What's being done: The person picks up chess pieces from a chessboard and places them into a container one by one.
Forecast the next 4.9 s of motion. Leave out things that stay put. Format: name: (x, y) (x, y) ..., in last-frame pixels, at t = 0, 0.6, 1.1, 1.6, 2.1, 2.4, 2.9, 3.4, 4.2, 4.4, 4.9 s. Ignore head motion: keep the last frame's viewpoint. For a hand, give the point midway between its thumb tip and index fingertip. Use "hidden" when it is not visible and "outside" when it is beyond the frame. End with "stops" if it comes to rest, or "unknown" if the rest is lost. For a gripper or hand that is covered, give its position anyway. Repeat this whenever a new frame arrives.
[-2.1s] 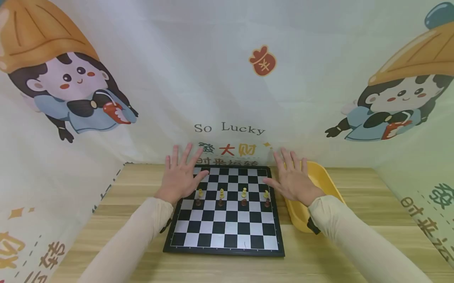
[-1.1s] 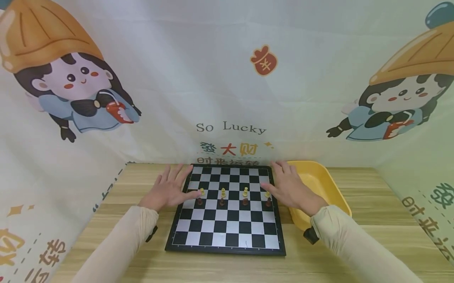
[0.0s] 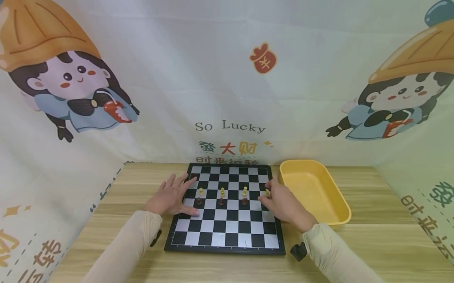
dark brown chess piece: (268, 202) (268, 202) (268, 202) (269, 200) (269, 200) (269, 201) (268, 201) (268, 201) (271, 191) (276, 186) (292, 180)
right hand: (254, 188) (255, 191) (256, 194) (258, 195) (259, 198) (259, 198) (259, 199) (257, 199) (261, 191) (264, 188) (280, 182)

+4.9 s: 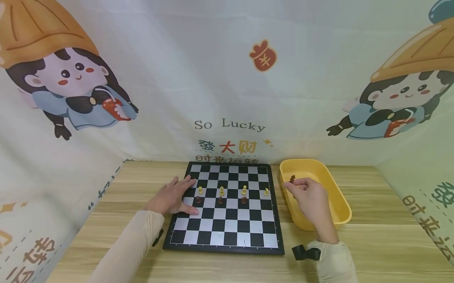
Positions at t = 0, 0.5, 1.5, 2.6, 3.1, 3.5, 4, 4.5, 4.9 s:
dark brown chess piece: (292, 179) (312, 179) (290, 175) stops
right hand: (279, 182) (298, 181) (301, 182) (261, 184) (244, 190) (239, 192) (236, 196) stops

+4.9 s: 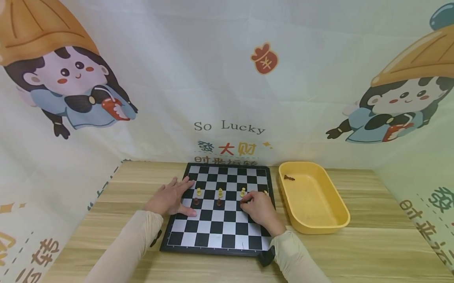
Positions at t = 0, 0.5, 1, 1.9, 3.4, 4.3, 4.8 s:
dark brown chess piece: (243, 201) (243, 201) (244, 201) (251, 192) (295, 177) (300, 202) (300, 202)
right hand: (235, 200) (235, 199) (235, 198) (242, 189) (286, 176) (302, 176) (295, 176)

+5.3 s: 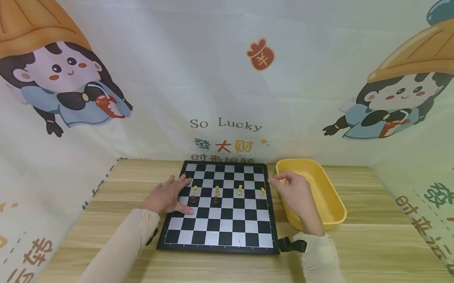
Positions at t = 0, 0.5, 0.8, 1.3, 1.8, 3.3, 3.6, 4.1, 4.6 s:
dark brown chess piece: (216, 200) (216, 200) (216, 200) (216, 200) (218, 198) (219, 199) (223, 197) (228, 191) (237, 183)
right hand: (263, 177) (236, 180) (224, 185) (214, 192) (212, 195) (212, 197) (216, 195) (222, 189) (229, 182)

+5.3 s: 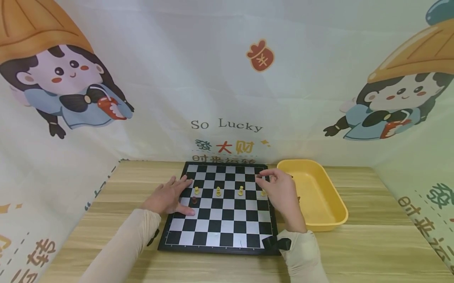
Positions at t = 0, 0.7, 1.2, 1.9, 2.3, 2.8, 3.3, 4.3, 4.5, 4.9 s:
dark brown chess piece: (259, 176) (285, 172) (303, 174) (306, 180) stops
right hand: (250, 174) (273, 172) (290, 173) (294, 174) (293, 173) (281, 173) (261, 174) (215, 186) (209, 188) (197, 193)

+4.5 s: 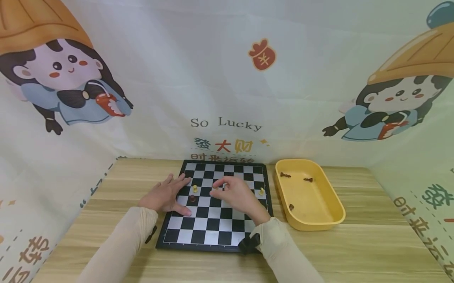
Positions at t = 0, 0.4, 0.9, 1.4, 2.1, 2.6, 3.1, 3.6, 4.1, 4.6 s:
dark brown chess piece: (192, 198) (192, 198) (192, 198) (194, 198) (193, 197) (194, 197) (197, 195) (201, 187) (211, 180) (234, 173)
right hand: (208, 187) (196, 192) (191, 194) (189, 195) (188, 195) (189, 194) (192, 192) (195, 186) (205, 180) (226, 173)

